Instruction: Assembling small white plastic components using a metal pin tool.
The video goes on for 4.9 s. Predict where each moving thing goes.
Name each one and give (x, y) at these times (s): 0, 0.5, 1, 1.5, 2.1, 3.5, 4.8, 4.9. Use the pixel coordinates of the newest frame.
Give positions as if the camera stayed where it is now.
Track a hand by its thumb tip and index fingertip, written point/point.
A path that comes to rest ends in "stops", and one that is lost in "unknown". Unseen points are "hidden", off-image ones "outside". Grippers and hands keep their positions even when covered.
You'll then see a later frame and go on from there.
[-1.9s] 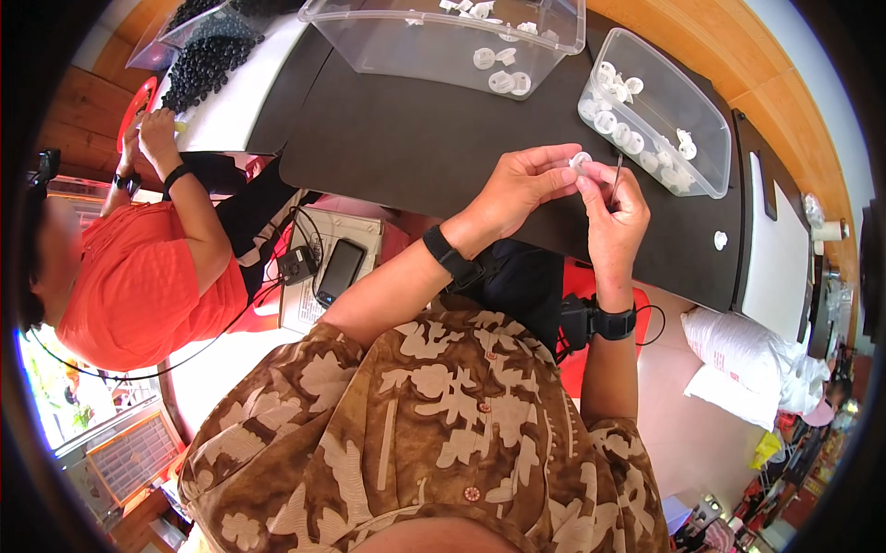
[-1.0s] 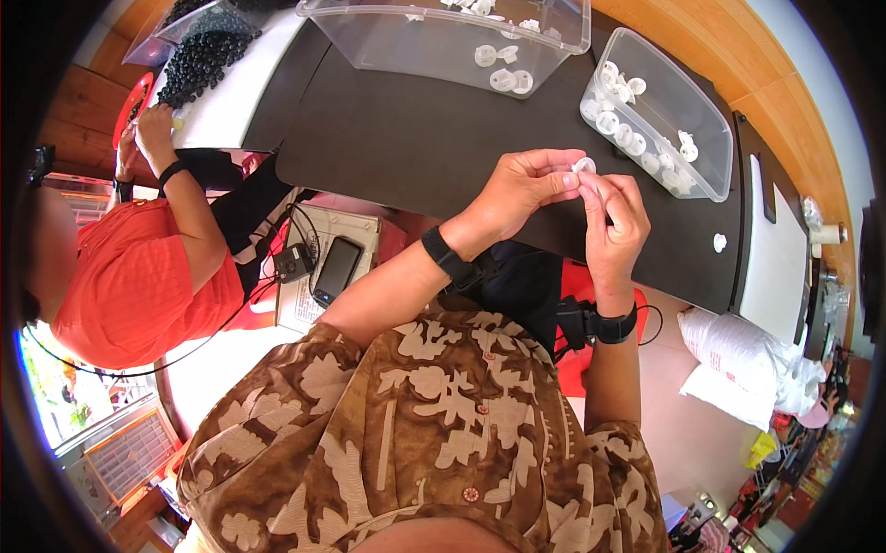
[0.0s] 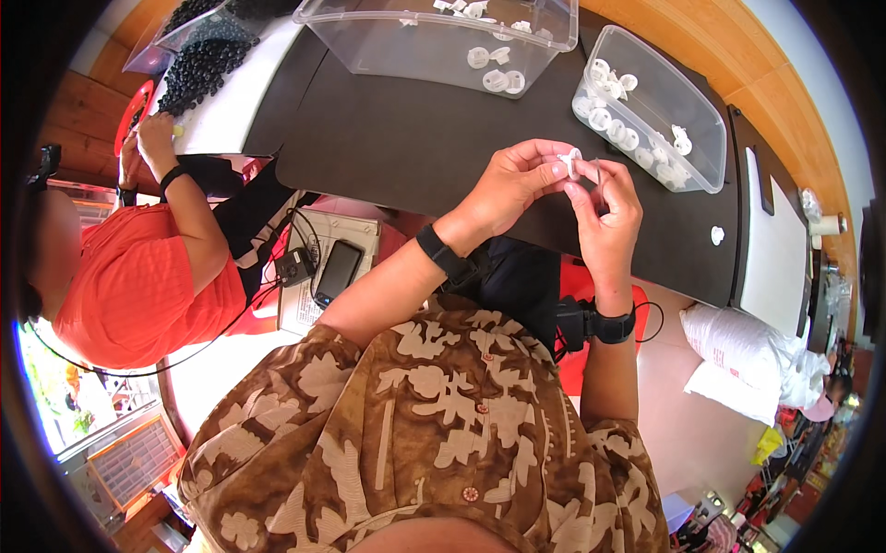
metal pin tool: (601, 192) (590, 182) (593, 179) (587, 178) (585, 182) hidden hidden (592, 176)
left hand: (559, 164)/(571, 151) (561, 162)/(566, 140) (562, 161)/(567, 143) (561, 163)/(569, 143) (562, 164)/(571, 146) (572, 178)/(580, 165) (561, 161)/(578, 155) (561, 160)/(579, 155)
right hand: (573, 185)/(582, 169) (570, 174)/(582, 160) (591, 187)/(582, 182) (591, 196)/(585, 169) (593, 199)/(585, 164) (600, 208)/(593, 176) (616, 203)/(602, 170) (614, 203)/(597, 169)

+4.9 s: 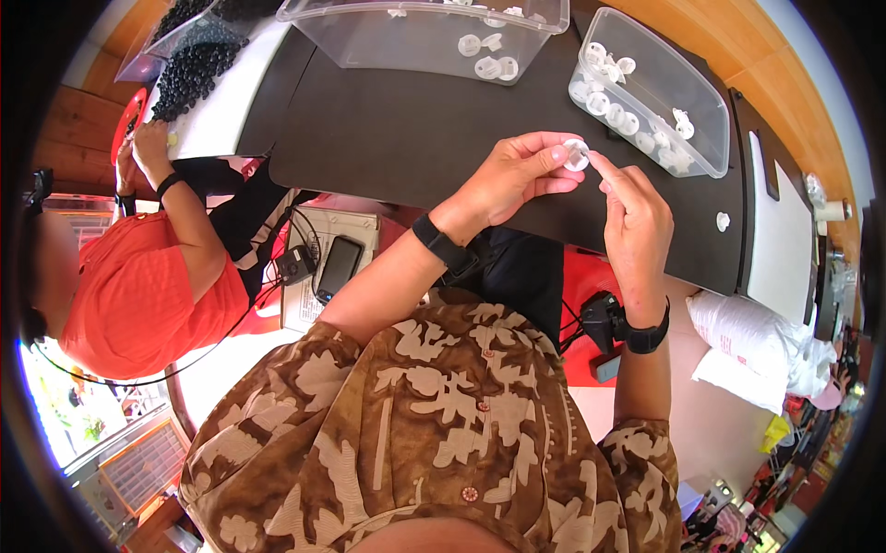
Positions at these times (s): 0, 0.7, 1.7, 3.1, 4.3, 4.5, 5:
metal pin tool: (592, 163) hidden (609, 182) (608, 181) (593, 195) (617, 200) (617, 172)
right hand: (616, 190)/(597, 156) (627, 193)/(602, 168) (590, 171)/(594, 155) (592, 170)/(590, 161) (591, 189)/(584, 167) (596, 191)/(596, 159) (598, 177)/(603, 153)

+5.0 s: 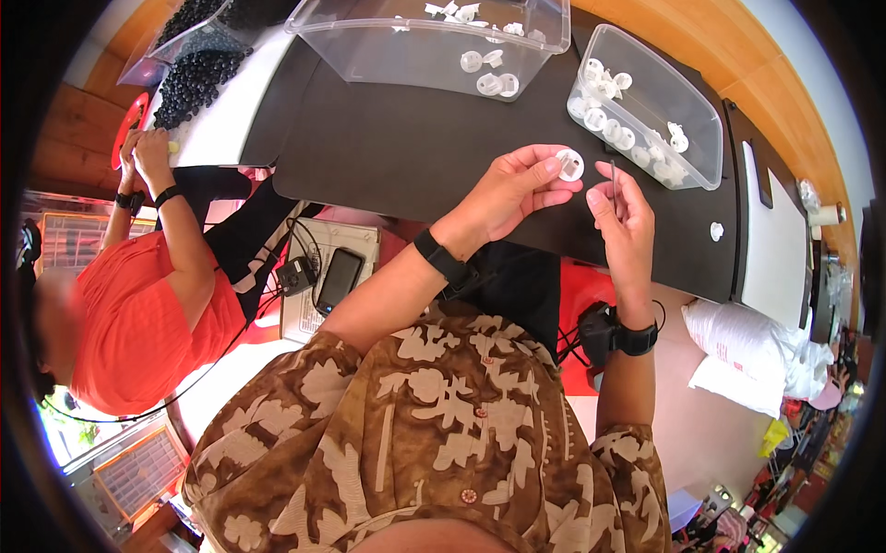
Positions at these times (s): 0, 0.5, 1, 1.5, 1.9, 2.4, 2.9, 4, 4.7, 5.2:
metal pin tool: (613, 187) (600, 168) (598, 165) (610, 165) (611, 171) (604, 180) hidden hidden (583, 188) hidden
left hand: (552, 160)/(566, 153) (562, 172)/(574, 161) (567, 174)/(576, 167) (553, 156)/(570, 155) (562, 169)/(574, 165) (570, 186)/(575, 161) (566, 181)/(576, 156) (573, 190)/(580, 174) stops
right hand: (595, 191)/(600, 168) (578, 177)/(579, 167) (577, 173)/(583, 174) (600, 169)/(599, 156) (588, 171)/(582, 166) (589, 170)/(581, 171) (612, 213)/(599, 184) (605, 214)/(598, 194) (613, 226)/(594, 192) (607, 218)/(593, 187)

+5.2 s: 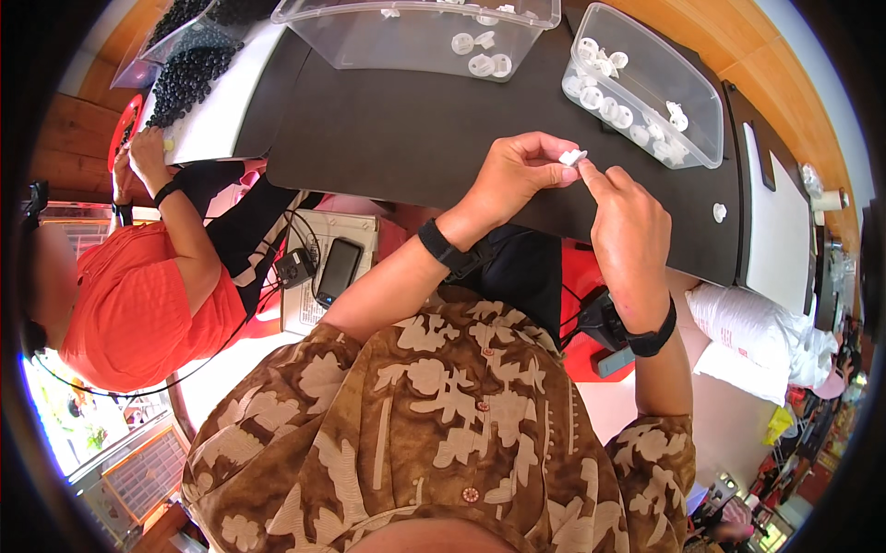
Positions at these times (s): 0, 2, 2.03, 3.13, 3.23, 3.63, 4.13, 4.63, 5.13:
left hand: (570, 171)/(574, 153) (562, 166)/(565, 142) (563, 166)/(565, 142) (553, 152)/(562, 135) (554, 152)/(563, 135) (561, 162)/(568, 141) (563, 169)/(568, 150) (558, 153)/(564, 137) (559, 157)/(566, 139)
right hand: (606, 197)/(591, 165) (594, 194)/(581, 160) (594, 194)/(581, 160) (613, 188)/(594, 156) (608, 187)/(591, 157) (607, 181)/(591, 158) (611, 186)/(594, 165) (612, 176)/(593, 154) (611, 177)/(592, 157)

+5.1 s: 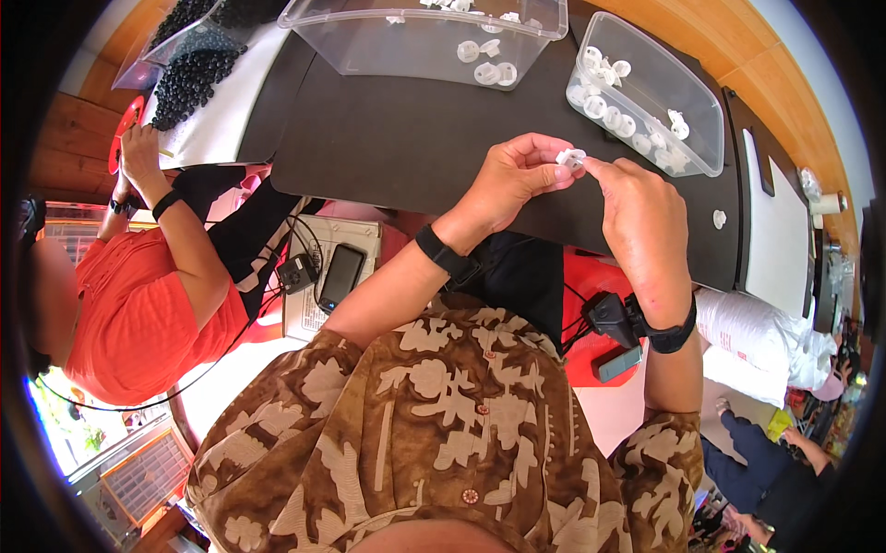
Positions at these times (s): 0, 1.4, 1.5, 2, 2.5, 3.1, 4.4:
right hand: (615, 187)/(596, 167) (620, 192)/(602, 168) (619, 191)/(602, 169) (617, 191)/(601, 171) (614, 189)/(603, 180) (620, 181)/(603, 168) (616, 187)/(609, 187)

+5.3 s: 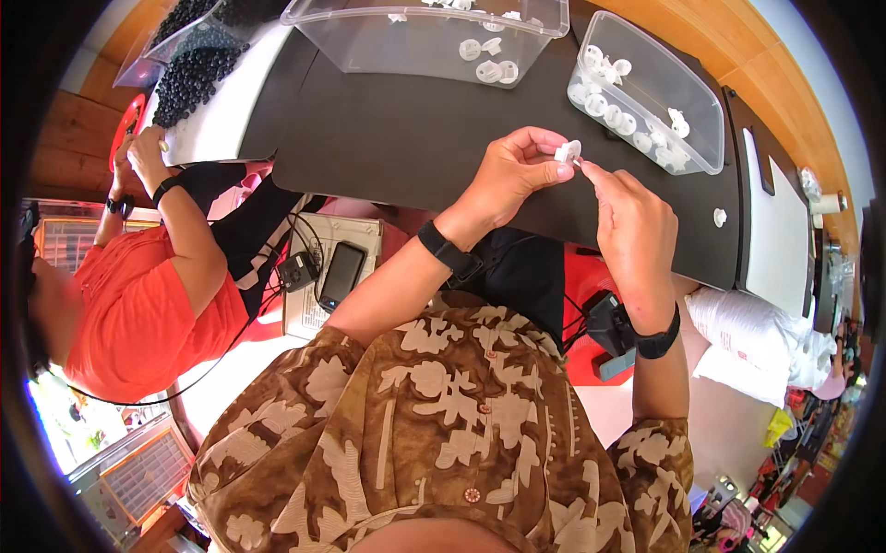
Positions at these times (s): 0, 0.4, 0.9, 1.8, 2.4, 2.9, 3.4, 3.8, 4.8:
small round white plastic component: (568, 152) (568, 151) (568, 151) (605, 164) (652, 188) (652, 139) (619, 43) outside hidden
metal pin tool: (579, 163) hidden hidden (632, 203) (697, 180) (689, 116) (651, 3) outside (637, 59)
left hand: (565, 168)/(563, 144) (565, 167)/(564, 144) (564, 164)/(563, 146) (593, 174)/(598, 152) (638, 195)/(642, 181) (623, 152)/(625, 130) (551, 145)/(551, 125) (554, 158)/(555, 131) unknown
right hand: (610, 194)/(592, 167) (602, 187)/(587, 163) (603, 186)/(587, 162) (617, 170)/(614, 164) (668, 176)/(659, 169) (667, 126)/(658, 123) (627, 24)/(622, 22) outside (640, 85)/(641, 78)

